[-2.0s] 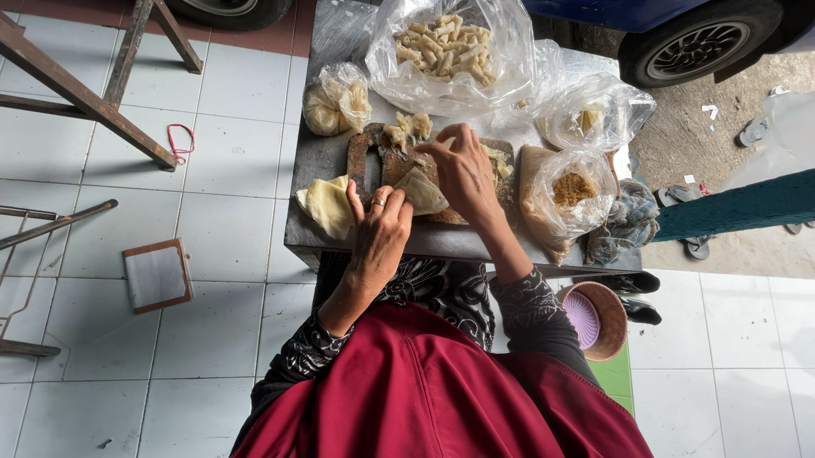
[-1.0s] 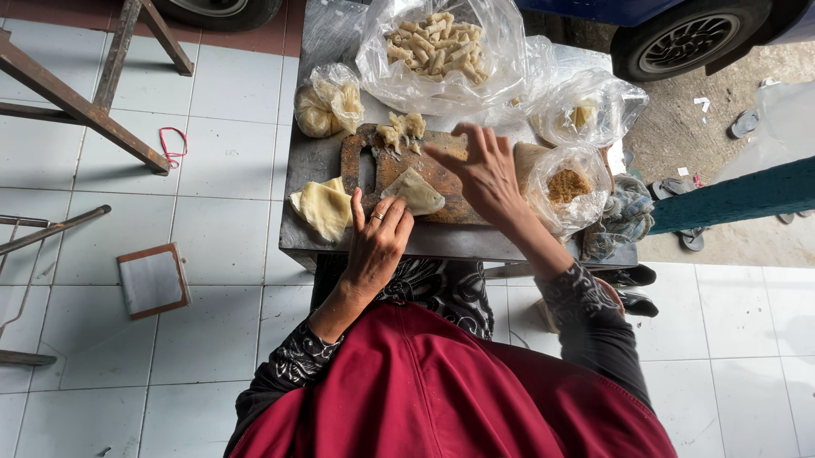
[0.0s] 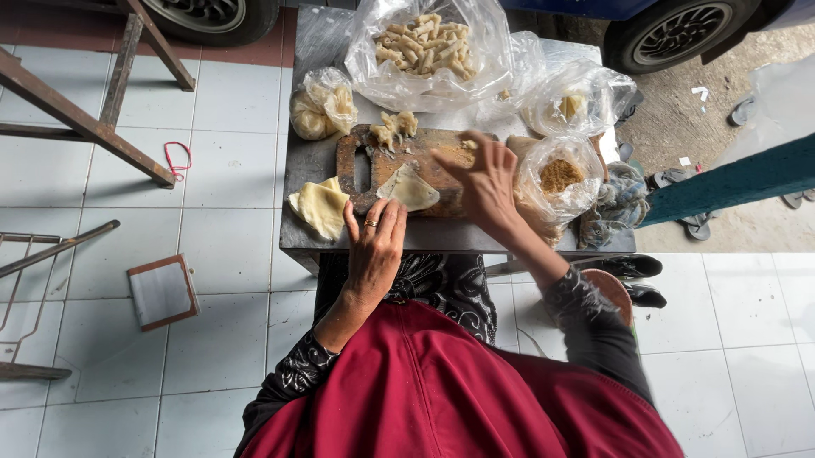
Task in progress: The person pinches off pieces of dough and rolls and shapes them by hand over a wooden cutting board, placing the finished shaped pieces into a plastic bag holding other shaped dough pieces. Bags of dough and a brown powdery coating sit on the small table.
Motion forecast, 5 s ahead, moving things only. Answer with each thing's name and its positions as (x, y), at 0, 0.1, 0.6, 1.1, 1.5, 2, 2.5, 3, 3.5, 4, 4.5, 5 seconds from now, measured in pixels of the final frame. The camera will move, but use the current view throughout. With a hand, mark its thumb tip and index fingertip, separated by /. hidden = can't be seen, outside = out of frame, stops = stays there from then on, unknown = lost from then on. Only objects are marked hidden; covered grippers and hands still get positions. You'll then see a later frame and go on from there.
left hand: (397, 229)/(400, 205) (396, 228)/(400, 204) (391, 211)/(396, 201) (396, 212)/(390, 210) (388, 215)/(384, 206) (386, 208)/(388, 208) (399, 201)/(405, 184) (407, 205)/(403, 191) (405, 207)/(401, 203) (406, 199)/(397, 196) (405, 198)/(401, 191) (404, 190)/(398, 188)
right hand: (475, 169)/(433, 153) (477, 182)/(431, 167) (571, 171)/(580, 164) (552, 159)/(554, 152) (511, 164)/(529, 151) (420, 205)/(416, 194) (434, 201)/(446, 178) (434, 195)/(449, 172) (416, 203)/(418, 193) (415, 204)/(418, 194) (410, 194)/(417, 182) (411, 193)/(415, 184)

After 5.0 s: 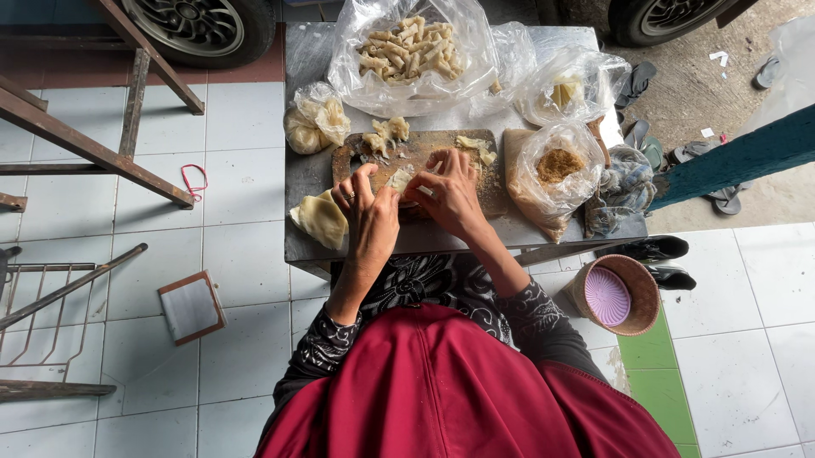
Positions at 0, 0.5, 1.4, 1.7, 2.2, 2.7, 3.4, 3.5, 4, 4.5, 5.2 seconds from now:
left hand: (399, 197)/(392, 195) (392, 205)/(387, 196) (397, 196)/(393, 191) (395, 190)/(392, 187) (386, 183)/(386, 173) (383, 188)/(382, 172) (398, 207)/(395, 200) (398, 198)/(396, 198) (402, 206)/(395, 188) (402, 208)/(394, 187) (375, 201)/(365, 197)
right hand: (405, 199)/(409, 189) (408, 197)/(414, 188) (404, 196)/(408, 179) (406, 193)/(411, 183) (396, 171)/(404, 160) (398, 190)/(401, 181) (407, 203)/(408, 192) (408, 200)/(406, 187) (419, 208)/(416, 187) (435, 194)/(437, 178) (575, 129)/(581, 131)

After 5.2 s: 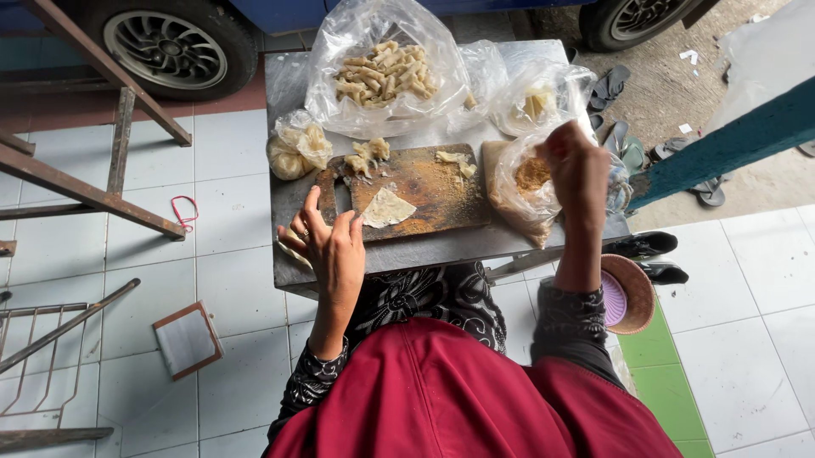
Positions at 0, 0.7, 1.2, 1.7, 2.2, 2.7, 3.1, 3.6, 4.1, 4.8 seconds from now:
left hand: (361, 221)/(351, 217) (367, 221)/(360, 219) (364, 220)/(361, 220) (378, 213)/(376, 202) (379, 213)/(375, 210) (377, 220)/(374, 221) (381, 211)/(376, 212) (379, 214)/(376, 211) (371, 206)/(371, 205) (380, 211)/(375, 213)
right hand: (547, 138)/(552, 140) (531, 161)/(546, 158) (385, 216)/(383, 209) (403, 211)/(409, 188) (402, 206)/(410, 188) (393, 221)/(386, 209) (387, 212)/(392, 202) (388, 217)/(388, 206) (387, 208)/(385, 197) (388, 217)/(391, 208)

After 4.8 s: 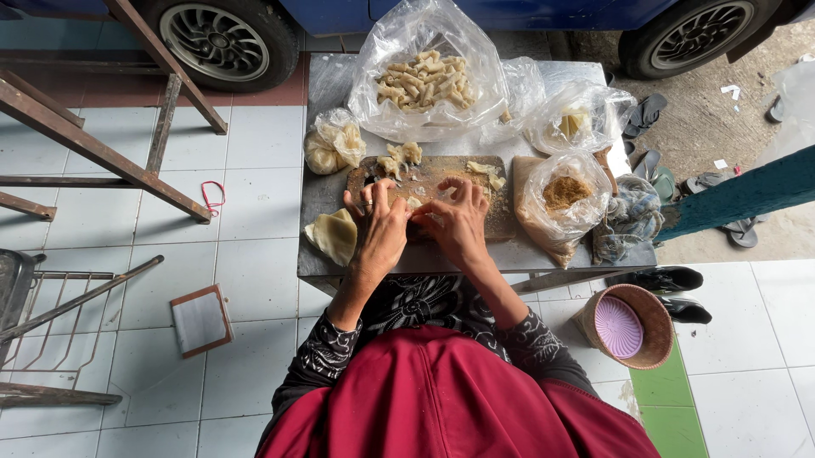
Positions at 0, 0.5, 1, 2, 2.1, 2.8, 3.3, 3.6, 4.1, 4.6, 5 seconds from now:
pale dough wrapper piece: (414, 204) (415, 201) (415, 203) (407, 199) (409, 198) (409, 236) stops
left hand: (407, 213)/(402, 214) (412, 216)/(411, 208) (409, 214)/(408, 206) (385, 204)/(382, 197) (393, 207)/(389, 198) (400, 230)/(397, 224) (400, 232)/(399, 228) (400, 230)/(398, 223) (399, 237)/(398, 235) (403, 232)/(399, 230) (397, 233)/(398, 229)
right hand: (415, 219)/(418, 210) (415, 215)/(421, 200) (418, 214)/(423, 196) (412, 190)/(419, 181) (417, 189)/(423, 181) (411, 234)/(414, 225) (411, 238)/(406, 223) stops

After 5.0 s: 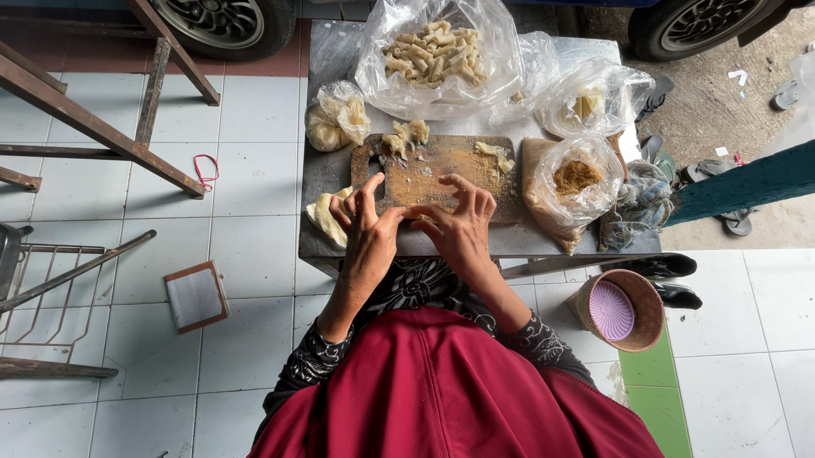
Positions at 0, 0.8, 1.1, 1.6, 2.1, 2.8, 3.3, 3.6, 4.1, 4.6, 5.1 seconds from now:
pale dough wrapper piece: (407, 220) (419, 217) (416, 221) (427, 216) hidden hidden hidden hidden hidden hidden hidden
small rolled dough stick: hidden hidden hidden hidden hidden hidden hidden hidden (444, 26) (445, 200) (441, 215)
left hand: (401, 217)/(402, 212) (426, 237)/(416, 212) (419, 231)/(416, 219) (386, 222)/(377, 195) (318, 206)/(308, 194) (326, 214)/(306, 181) (347, 192)/(315, 167) (345, 196)/(314, 174) (342, 198)/(316, 177) (417, 224)/(411, 195) (418, 219)/(420, 210)
right hand: (415, 224)/(415, 208) (436, 223)/(423, 222) (433, 225)/(417, 226) (437, 220)/(425, 213) (485, 44)/outside (463, 171)/(463, 147) (461, 21)/(453, 24) (447, 22)/(448, 33) (448, 35)/(443, 14) (456, 211)/(454, 165) (470, 217)/(478, 179)

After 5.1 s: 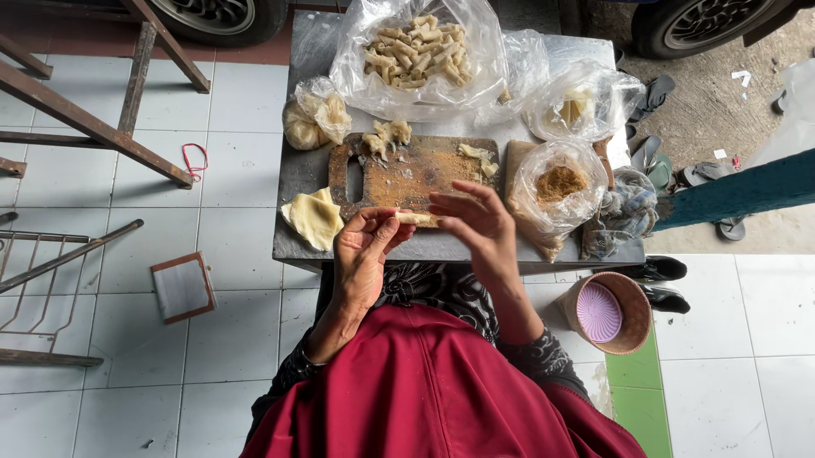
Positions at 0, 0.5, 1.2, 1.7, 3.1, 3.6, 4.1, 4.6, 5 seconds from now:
small rolled dough stick: (415, 219) (417, 223) (396, 222) (351, 225) (377, 235) (386, 244) (393, 238) (388, 232) (395, 231)
left hand: (392, 223)/(394, 214) (407, 231)/(408, 213) (377, 228)/(372, 212) (354, 235)/(334, 209) (376, 246)/(354, 215) (388, 253)/(368, 218) (389, 248)/(382, 232) (391, 240)/(385, 225) (389, 241)/(377, 215)
right hand: (444, 222)/(454, 183) (435, 221)/(437, 198) (396, 229)/(397, 199) (415, 165)/(385, 145) (427, 225)/(393, 218) (397, 256)/(427, 194) (401, 252)/(441, 181) (402, 228)/(424, 184) (415, 236)/(405, 229)

